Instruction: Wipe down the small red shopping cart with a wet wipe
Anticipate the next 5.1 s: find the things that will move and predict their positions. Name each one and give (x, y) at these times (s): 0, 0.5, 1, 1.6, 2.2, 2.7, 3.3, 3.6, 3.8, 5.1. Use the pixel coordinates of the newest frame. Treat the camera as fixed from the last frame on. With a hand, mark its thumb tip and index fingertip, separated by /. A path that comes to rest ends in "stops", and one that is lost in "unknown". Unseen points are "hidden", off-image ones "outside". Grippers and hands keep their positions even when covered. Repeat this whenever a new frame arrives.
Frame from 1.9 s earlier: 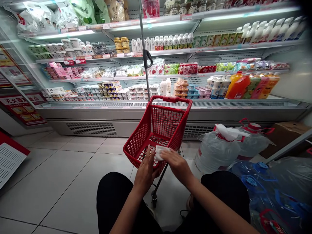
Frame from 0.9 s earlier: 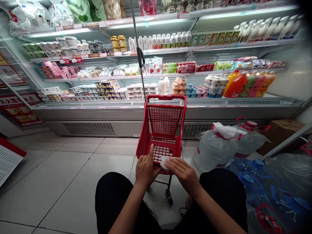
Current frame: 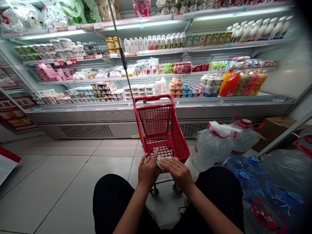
small red shopping cart: (160, 133) (155, 135) (154, 134) (154, 134) (154, 134) (154, 134) (154, 135) (155, 135) (155, 134) (152, 133)
white wet wipe: (160, 162) (177, 153) (171, 159) (169, 161) (165, 164) (167, 160) (162, 162) (164, 161) (174, 161) (169, 155)
left hand: (160, 163)/(159, 148) (155, 165)/(156, 149) (157, 168)/(160, 151) (162, 168)/(165, 152) (168, 168)/(169, 152) (160, 159)/(168, 149) (158, 166)/(166, 149) (156, 160)/(163, 147) (156, 161)/(164, 150) (153, 162)/(156, 149)
right hand: (170, 167)/(161, 162) (183, 159)/(175, 153) (180, 162)/(171, 158) (177, 169)/(171, 166) (170, 170)/(165, 166) (178, 164)/(170, 161) (165, 164)/(162, 158) (168, 163)/(164, 158) (178, 160)/(173, 158) (176, 162)/(169, 154)

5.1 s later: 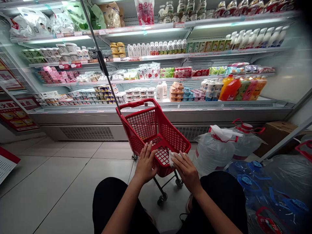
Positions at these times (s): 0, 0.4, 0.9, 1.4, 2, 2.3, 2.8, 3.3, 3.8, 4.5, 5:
small red shopping cart: (154, 136) (154, 137) (154, 136) (153, 137) (153, 137) (154, 137) (153, 137) (154, 136) (153, 135) (149, 138) (147, 142)
white wet wipe: (172, 159) (174, 159) (175, 157) (175, 157) (167, 165) (175, 160) (172, 160) (176, 158) (181, 158) (183, 158) (181, 152)
left hand: (155, 165)/(158, 152) (155, 166)/(159, 153) (155, 165)/(158, 152) (152, 166)/(156, 154) (152, 166)/(155, 155) (153, 166)/(157, 154) (154, 166)/(157, 153) (155, 160)/(159, 147) (161, 162)/(163, 146) (168, 160)/(171, 146) (160, 160)/(165, 144)
right hand: (178, 165)/(172, 157) (181, 164)/(174, 157) (182, 162)/(175, 155) (183, 164)/(175, 159) (173, 172)/(164, 168) (181, 165)/(172, 159) (179, 167)/(170, 161) (181, 165)/(172, 157) (187, 162)/(178, 156) (191, 165)/(182, 156) (183, 158)/(175, 149)

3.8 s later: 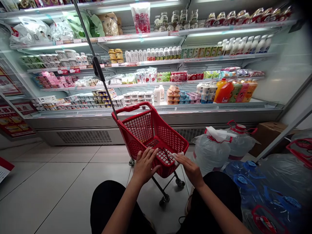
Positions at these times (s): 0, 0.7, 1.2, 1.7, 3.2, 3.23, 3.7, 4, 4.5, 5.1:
small red shopping cart: (151, 138) (147, 141) (145, 144) (145, 145) (147, 146) (147, 146) (147, 145) stops
white wet wipe: (177, 159) (179, 159) (178, 153) (183, 152) (174, 149) (176, 147) (157, 150) (172, 149) (169, 148) (173, 155)
left hand: (158, 163)/(160, 148) (165, 162)/(167, 148) (157, 162)/(162, 145) (154, 160)/(158, 146) (150, 160)/(153, 145) (150, 160)/(154, 146) (155, 161)/(156, 145) (152, 161)/(155, 146) (157, 160)/(162, 144) (158, 159)/(163, 144)
right hand: (183, 163)/(174, 158) (187, 166)/(178, 157) (180, 159)/(172, 150) (186, 158)/(179, 150) (177, 152)/(173, 149) (180, 152)/(176, 149) (162, 153)/(157, 151) (176, 154)/(171, 152) (171, 153)/(167, 151) (176, 156)/(173, 155)

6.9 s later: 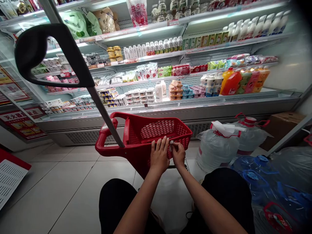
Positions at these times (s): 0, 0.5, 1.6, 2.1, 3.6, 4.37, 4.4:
small red shopping cart: (147, 142) (146, 142) (147, 143) (147, 142) (139, 142) (143, 139) (144, 139)
white wet wipe: (172, 144) (180, 132) (180, 136) (139, 142) (166, 148) (173, 151) (173, 151)
left hand: (166, 157)/(169, 139) (166, 158)/(169, 141) (142, 159)/(146, 143) (141, 157)/(141, 141) (147, 159)/(150, 144) (152, 155)/(154, 142) (154, 155)/(153, 141)
right hand: (172, 145)/(172, 145) (184, 136)/(184, 135) (184, 141)/(178, 134) (148, 151)/(139, 144) (172, 153)/(164, 145) (183, 155)/(173, 148) (182, 156)/(172, 148)

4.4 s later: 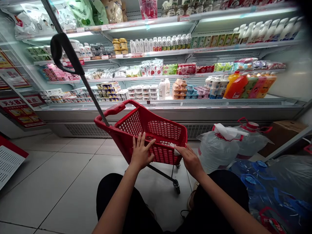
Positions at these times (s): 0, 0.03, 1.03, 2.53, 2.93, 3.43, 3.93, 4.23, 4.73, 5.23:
small red shopping cart: (145, 135) (146, 135) (153, 135) (155, 134) (155, 134) (155, 134) (155, 133) (154, 134) (153, 136) (157, 135)
white wet wipe: (175, 150) (175, 149) (178, 154) (166, 159) (179, 151) (178, 152) (168, 158) (178, 152) (174, 163) (179, 150)
left hand: (153, 152)/(155, 139) (155, 152)/(155, 138) (153, 147)/(153, 139) (162, 163)/(164, 149) (163, 164)/(163, 149) (161, 164)/(162, 152) (160, 164)/(162, 152) (158, 165)/(161, 154) (154, 170)/(156, 156) (151, 162)/(156, 155)
right hand: (184, 154)/(175, 146) (184, 155)/(174, 146) (188, 158)/(176, 149) (173, 167)/(163, 159) (188, 157)/(178, 147) (187, 157)/(177, 150) (178, 164)/(168, 156) (185, 156)/(178, 148) (182, 166)/(175, 159) (187, 152)/(178, 147)

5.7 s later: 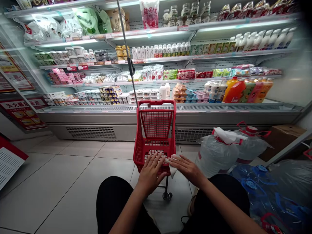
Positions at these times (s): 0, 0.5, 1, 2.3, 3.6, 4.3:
white wet wipe: (172, 167) (169, 148) (170, 159) (168, 162) (166, 136) (161, 138)
left hand: (163, 171)/(165, 156) (163, 173)/(164, 155) (162, 171)/(162, 154) (167, 171)/(164, 152) (153, 153)/(148, 142) (156, 152)/(150, 140)
right hand: (178, 167)/(170, 162) (175, 151)/(168, 144) (176, 159)/(168, 154) (173, 166)/(166, 158) (171, 138)/(165, 136) (167, 142)/(160, 138)

